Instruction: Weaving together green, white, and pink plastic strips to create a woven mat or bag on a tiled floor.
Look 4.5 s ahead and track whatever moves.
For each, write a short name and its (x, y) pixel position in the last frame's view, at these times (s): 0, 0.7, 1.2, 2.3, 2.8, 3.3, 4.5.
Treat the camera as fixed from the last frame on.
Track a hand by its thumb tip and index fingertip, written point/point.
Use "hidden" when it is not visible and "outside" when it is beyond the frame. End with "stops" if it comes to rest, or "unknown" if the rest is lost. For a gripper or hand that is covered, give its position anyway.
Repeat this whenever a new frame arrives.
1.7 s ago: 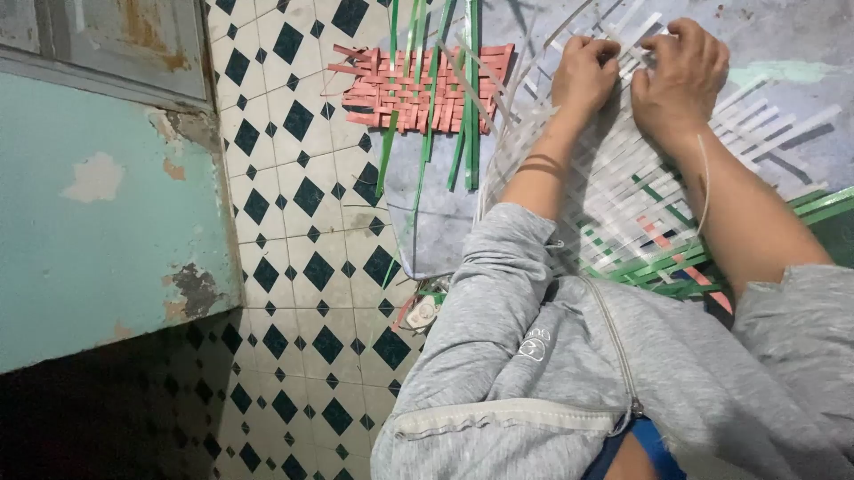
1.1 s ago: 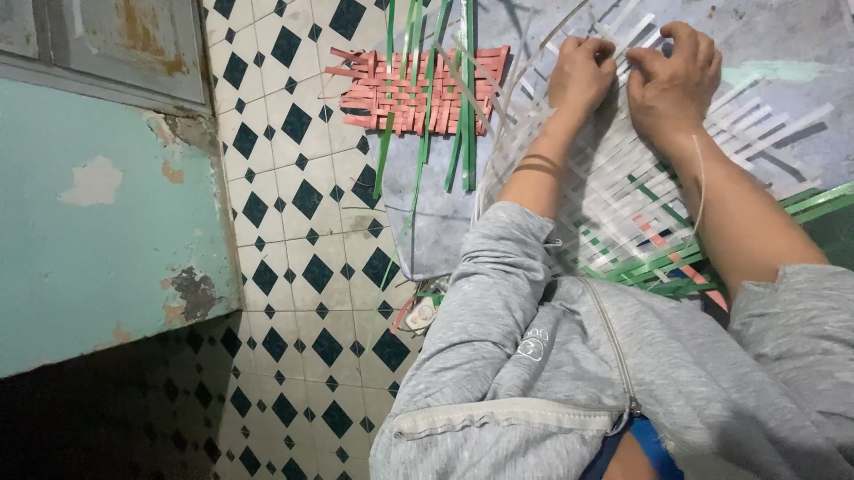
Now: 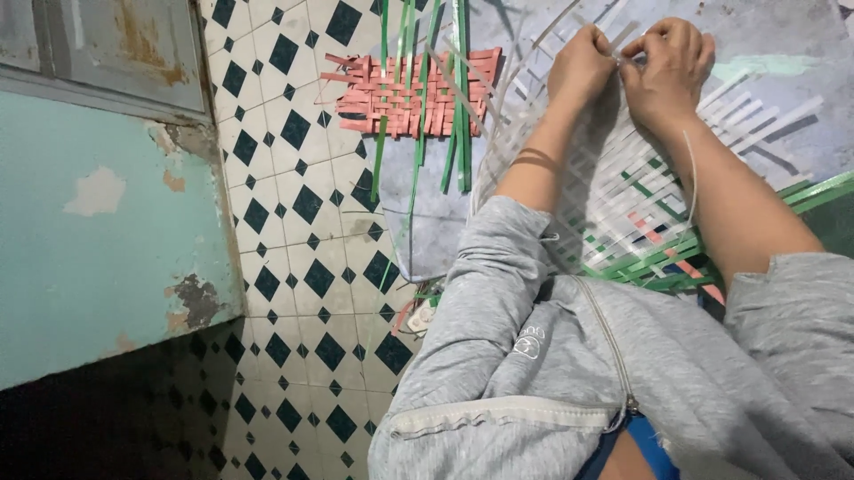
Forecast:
left hand: (603, 66)/(600, 56) (615, 52)/(614, 56) (611, 51)/(599, 59) (594, 55)/(596, 40) (603, 57)/(599, 51) (598, 58)/(596, 51) (582, 42)/(584, 37)

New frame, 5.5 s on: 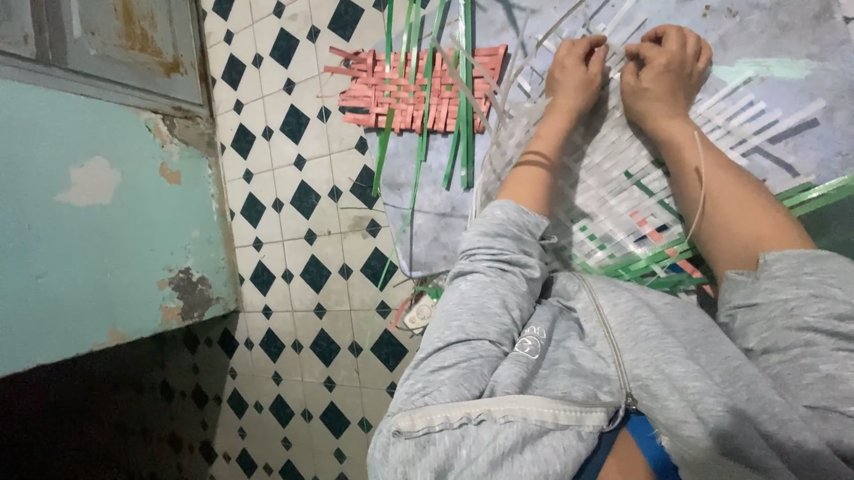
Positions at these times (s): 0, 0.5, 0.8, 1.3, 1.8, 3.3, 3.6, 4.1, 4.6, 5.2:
white and green woven strip mat: (619, 171) (633, 173) (643, 174) (657, 176) (630, 192) (651, 178) (645, 144) (591, 84) (570, 81) (556, 100)

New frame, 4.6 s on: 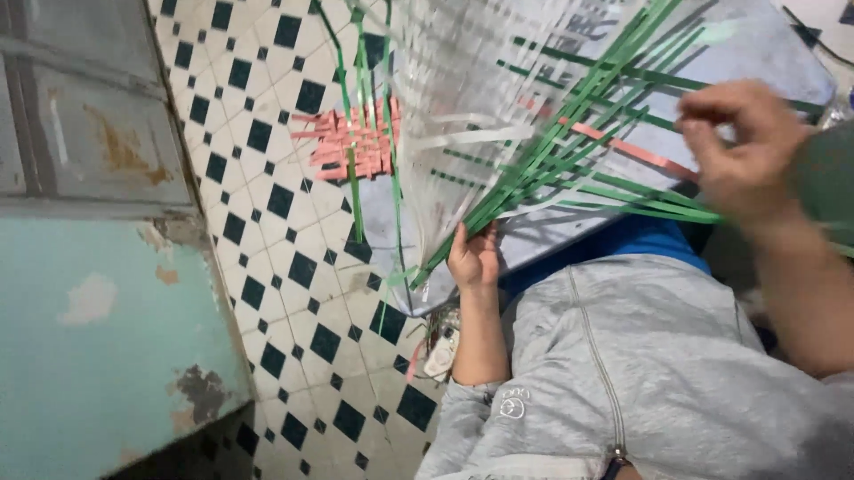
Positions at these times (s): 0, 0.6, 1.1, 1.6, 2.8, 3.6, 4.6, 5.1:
white and green woven strip mat: (500, 107) (492, 126) (485, 103) (480, 107) (494, 105) stops
left hand: (462, 223)/(467, 208) (472, 228)/(475, 218) (518, 212)/(513, 205) (576, 149)/(551, 112) (581, 151)/(558, 140) (571, 144)/(559, 140) (571, 145)/(552, 117) (573, 143)/(540, 123)
right hand: (689, 115)/(683, 104) (581, 202)/(564, 177) (570, 203)/(563, 175) (576, 211)/(567, 180) (729, 240)/(675, 175) (630, 111)/(595, 73) (619, 107)/(567, 64) (624, 102)/(555, 60)

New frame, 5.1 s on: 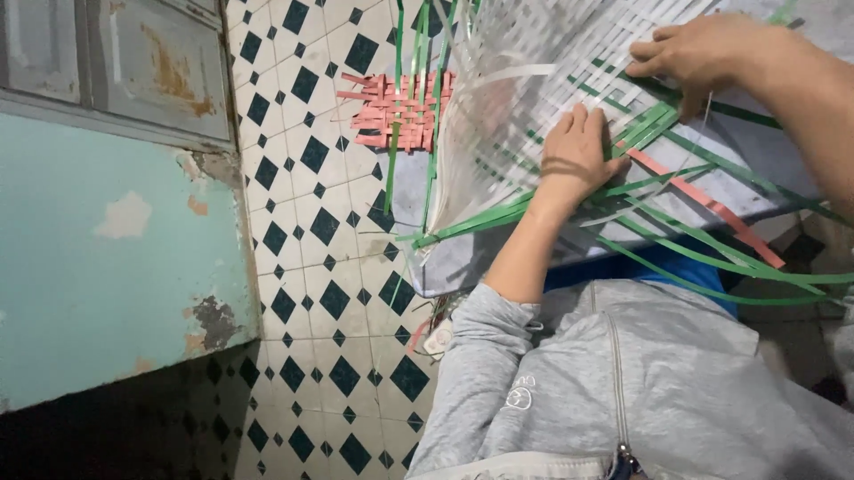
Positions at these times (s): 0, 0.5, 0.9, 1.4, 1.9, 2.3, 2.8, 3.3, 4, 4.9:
white and green woven strip mat: (547, 100) (554, 92) (549, 91) (541, 115) (566, 103) (569, 111) (580, 113) (594, 109) (586, 117) (579, 103)
left hand: (627, 161)/(597, 133) (622, 128)/(610, 118) (601, 118)/(608, 94) (492, 223)/(468, 221) (502, 167)/(493, 178) (511, 169)/(498, 172) (521, 171)/(509, 162) (523, 169)/(498, 156) (522, 169)/(507, 168) (522, 171)/(497, 161)
right hand: (692, 125)/(628, 67) (679, 121)/(643, 87) (690, 204)/(655, 155) (635, 177)/(627, 158) (634, 185)/(615, 160) (662, 159)/(640, 136) (667, 153)/(662, 130) (644, 164)/(639, 116) (651, 163)/(643, 122) (631, 155)/(639, 139)

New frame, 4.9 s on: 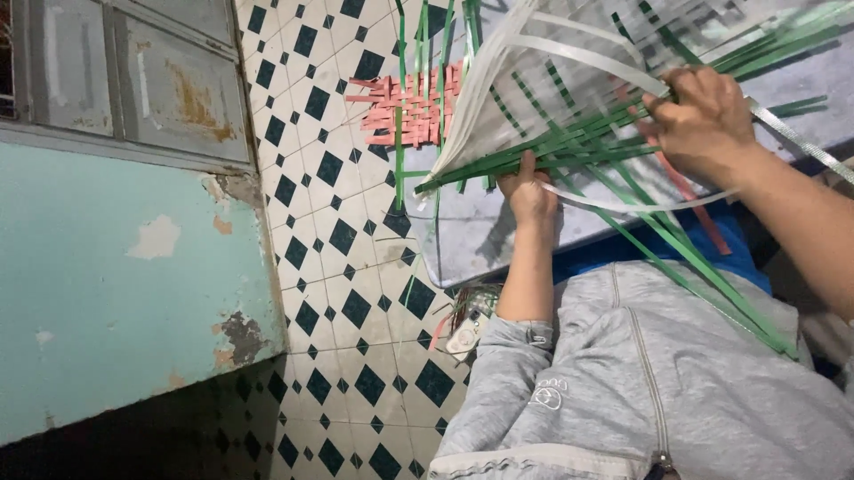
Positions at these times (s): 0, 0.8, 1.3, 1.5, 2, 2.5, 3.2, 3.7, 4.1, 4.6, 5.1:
left hand: (529, 151)/(504, 145) (532, 150)/(512, 147) (532, 149)/(508, 144) (531, 149)/(508, 142) (534, 149)/(510, 143) (532, 149)/(508, 143) (531, 148)/(510, 140) (535, 146)/(503, 139) (539, 148)/(519, 148) (539, 146)/(525, 143) (540, 148)/(528, 145)
right hand: (638, 121)/(644, 106) (645, 123)/(642, 110) (645, 127)/(638, 110) (637, 113)/(641, 106) (631, 113)/(646, 110) (638, 122)/(658, 112) (687, 90)/(683, 82) (667, 74)/(617, 55) (661, 95)/(608, 67) (686, 107)/(610, 61) (665, 111)/(605, 73)

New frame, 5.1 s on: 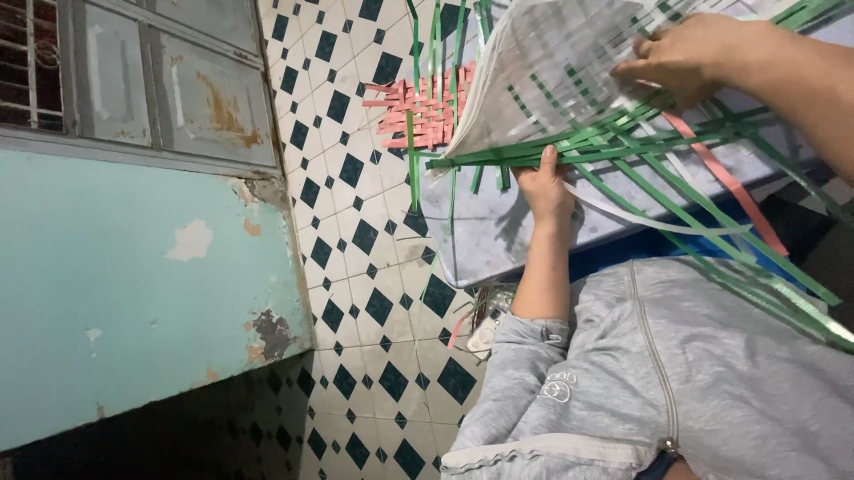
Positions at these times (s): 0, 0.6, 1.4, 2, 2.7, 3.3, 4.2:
white and green woven strip mat: (590, 73) (590, 66) (587, 66) (582, 74) (566, 81) (565, 73) (562, 84)
left hand: (549, 147)/(537, 144) (546, 151)/(537, 160) (663, 184)/(668, 173) (657, 198)/(664, 159) (661, 189)/(662, 152) (664, 181)/(669, 102) (635, 118)/(622, 70)
right hand: (678, 105)/(614, 69) (701, 115)/(651, 69) (733, 200)/(692, 149) (715, 129)/(654, 89) (717, 108)/(637, 68) (716, 85)/(648, 74) (713, 94)/(649, 75)

